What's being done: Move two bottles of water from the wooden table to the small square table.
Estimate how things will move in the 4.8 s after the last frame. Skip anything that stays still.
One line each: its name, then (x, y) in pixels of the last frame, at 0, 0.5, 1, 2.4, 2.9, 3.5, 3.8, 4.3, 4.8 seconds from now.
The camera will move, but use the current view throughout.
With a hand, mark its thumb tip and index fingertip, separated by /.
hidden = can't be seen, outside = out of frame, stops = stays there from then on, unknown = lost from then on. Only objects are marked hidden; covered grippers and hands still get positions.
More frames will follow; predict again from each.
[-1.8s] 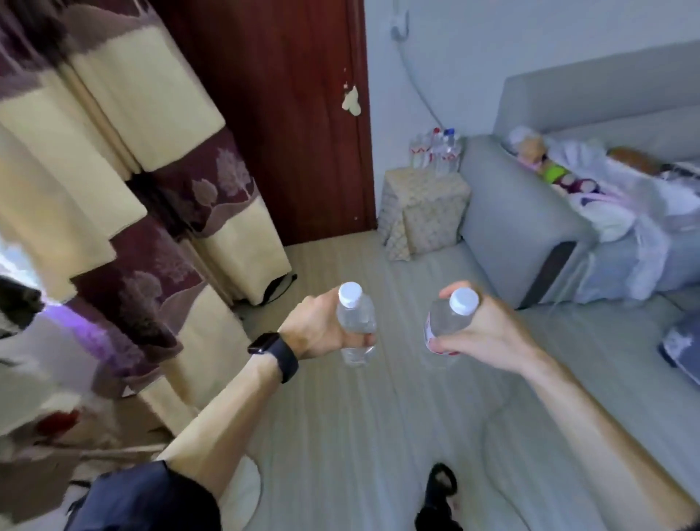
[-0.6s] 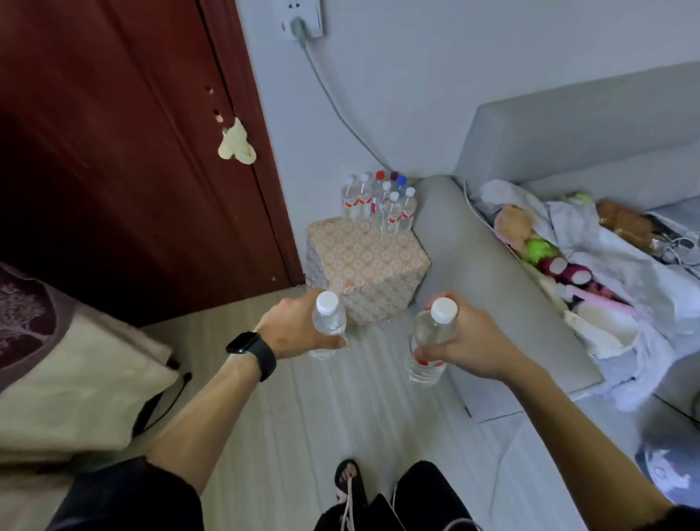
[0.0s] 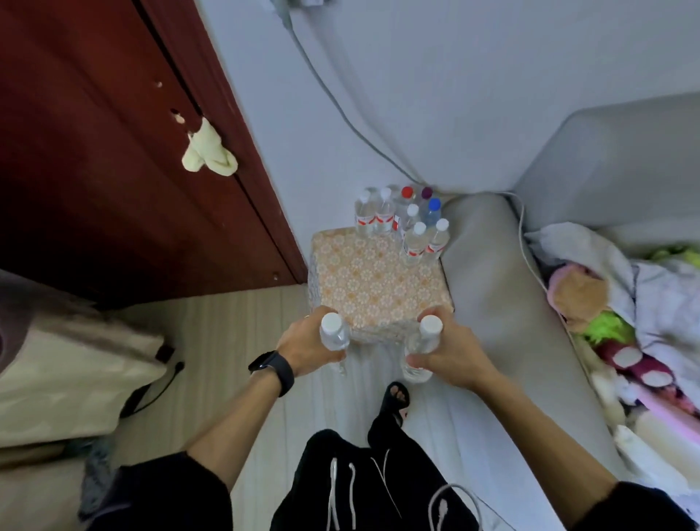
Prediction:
small white-capped water bottle: (335, 338) (361, 297) (364, 279) (367, 241) (368, 227) (369, 225) (369, 225) (369, 225) hidden
small white-capped water bottle: (422, 348) (421, 287) (401, 270) (388, 236) (387, 220) (390, 222) (390, 222) (390, 222) hidden
left hand: (348, 351)/(338, 320) (374, 301)/(365, 281) (372, 280)/(367, 259) (370, 238)/(366, 230) (373, 223)/(368, 217) (369, 222)/(359, 208) (362, 235)/(351, 224) (301, 308)/(288, 309) outside
right hand: (410, 358)/(424, 324) (410, 285)/(430, 267) (393, 271)/(403, 255) (391, 233)/(392, 227) (390, 216)/(389, 209) (396, 212)/(394, 199) (402, 217)/(396, 212) (344, 272)/(331, 265) outside

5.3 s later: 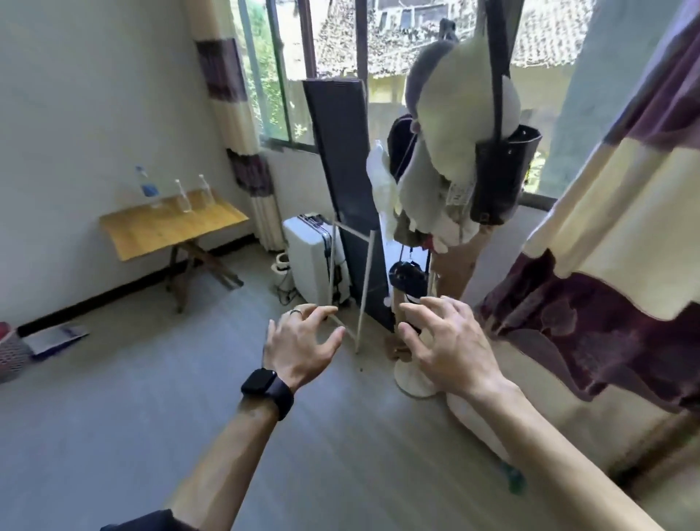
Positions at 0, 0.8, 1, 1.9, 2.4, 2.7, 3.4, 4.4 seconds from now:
left hand: (341, 328)/(334, 309) (201, 204)/(190, 196) (185, 191)/(177, 187) (177, 153)/(172, 148) (174, 161)/(171, 158) (185, 168)/(183, 166) (176, 178)/(173, 177) (177, 184)/(175, 183)
right hand: (403, 327)/(403, 305) (266, 184)/(261, 174) (247, 174)/(243, 166) (209, 135)/(208, 131) (205, 150)/(207, 149) (207, 156)/(208, 156) (198, 172)/(200, 173) (194, 179)/(196, 180)

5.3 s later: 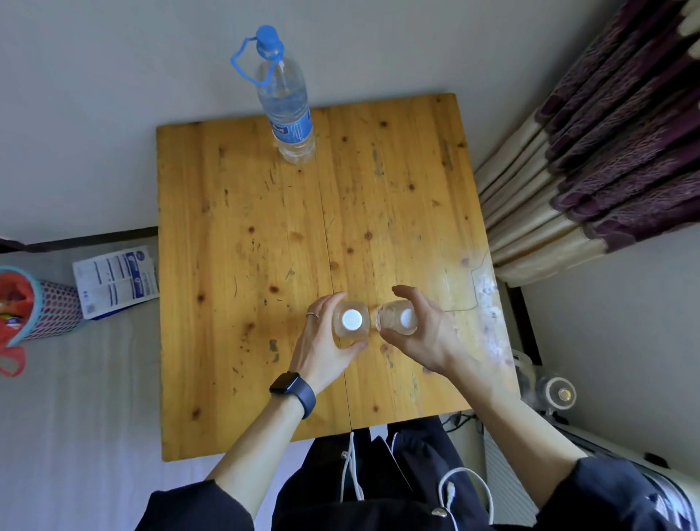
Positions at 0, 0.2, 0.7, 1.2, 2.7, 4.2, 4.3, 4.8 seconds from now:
small white-capped water bottle: (351, 322) (352, 322) (367, 323) (507, 530) hidden hidden hidden hidden
small white-capped water bottle: (396, 317) (395, 319) (417, 343) outside hidden hidden hidden hidden
left hand: (367, 342)/(345, 293) (367, 343)/(356, 291) (382, 341)/(385, 306) outside unknown
right hand: (384, 331)/(394, 292) (378, 340)/(388, 302) (404, 360)/(419, 327) outside unknown

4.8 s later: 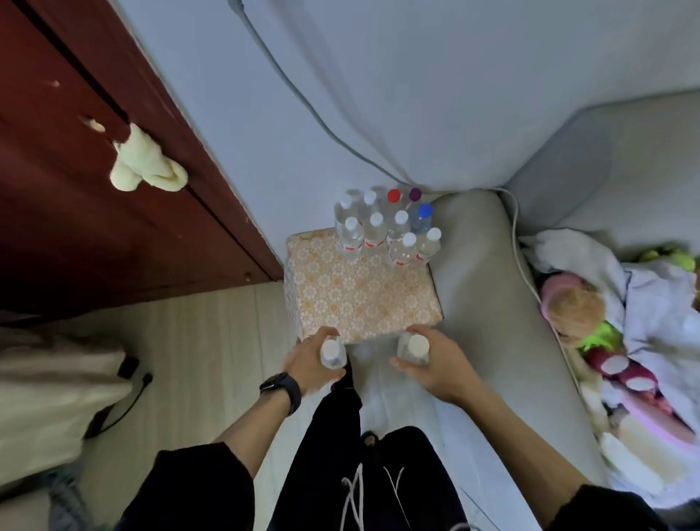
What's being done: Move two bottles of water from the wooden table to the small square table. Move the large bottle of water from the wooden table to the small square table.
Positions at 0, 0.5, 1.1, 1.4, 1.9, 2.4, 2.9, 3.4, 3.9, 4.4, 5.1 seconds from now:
small white-capped water bottle: (332, 354) (351, 304) (361, 294) (359, 293) (361, 272) (358, 248) (358, 248) (359, 253) (359, 253) hidden hidden
small white-capped water bottle: (412, 350) (388, 295) (390, 292) (390, 289) (385, 270) (380, 246) (380, 246) (382, 250) (382, 250) hidden hidden
left hand: (347, 371)/(340, 336) (358, 314)/(353, 290) (366, 298)/(362, 281) (362, 302)/(356, 291) (365, 279)/(356, 268) (360, 252)/(355, 243) (355, 253)/(356, 239) (353, 275)/(346, 255) (276, 391)/(254, 379) outside unknown
right hand: (391, 360)/(404, 331) (376, 304)/(380, 281) (384, 300)/(381, 284) (390, 293)/(390, 280) (388, 275)/(389, 263) (381, 248)/(381, 238) (383, 247)/(382, 236) (391, 258)/(391, 238) (311, 328)/(305, 325) outside unknown

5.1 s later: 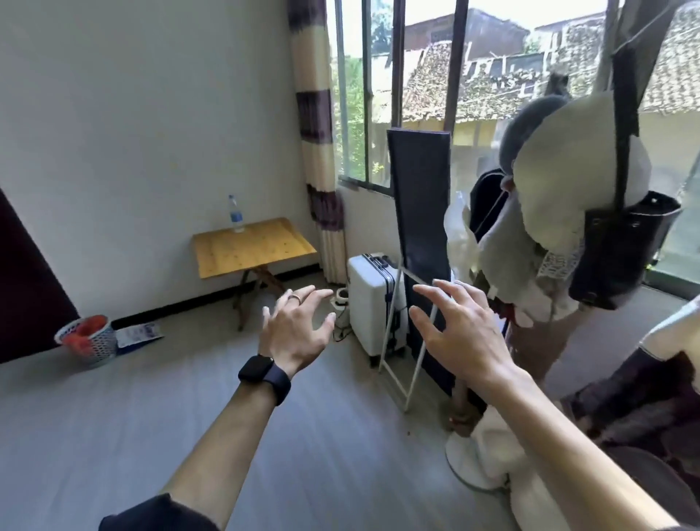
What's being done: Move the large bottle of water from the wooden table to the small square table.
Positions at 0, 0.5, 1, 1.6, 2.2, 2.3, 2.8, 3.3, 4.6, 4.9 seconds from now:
left hand: (331, 316)/(329, 293) (261, 265)/(256, 256) (195, 249)/(189, 242) (153, 228)/(147, 224) (129, 226)/(128, 223) (135, 225)/(134, 222) (156, 221)/(157, 220) (174, 209)/(178, 208) (233, 201)/(236, 198) (228, 198)/(230, 200)
right hand: (414, 309)/(416, 286) (333, 242)/(331, 228) (258, 235)/(256, 225) (199, 206)/(199, 201) (170, 214)/(173, 211) (174, 216)/(177, 213) (182, 212)/(187, 212) (191, 205)/(199, 206) (227, 210)/(241, 211) (223, 212)/(234, 210)

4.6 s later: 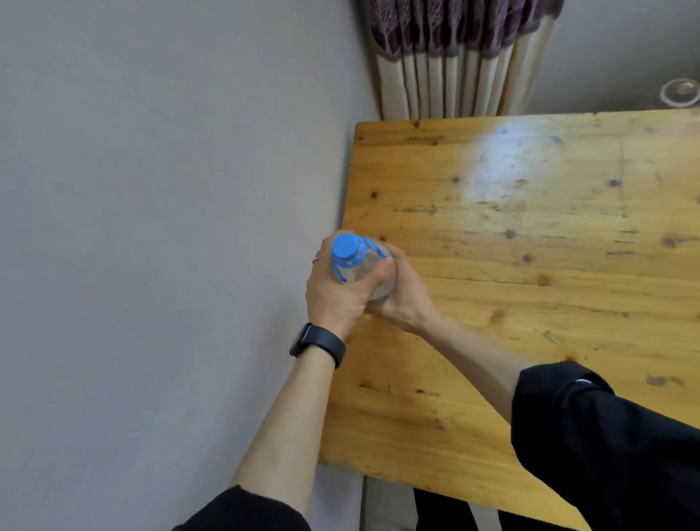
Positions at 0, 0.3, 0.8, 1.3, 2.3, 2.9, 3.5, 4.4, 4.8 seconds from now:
large blue-capped water bottle: (363, 268) (352, 295) (506, 387) outside hidden hidden hidden hidden hidden
left hand: (393, 259)/(358, 235) (352, 276)/(337, 269) (548, 408)/(521, 375) outside unknown
right hand: (350, 306)/(378, 248) (371, 332)/(372, 273) (532, 460)/(549, 372) outside unknown

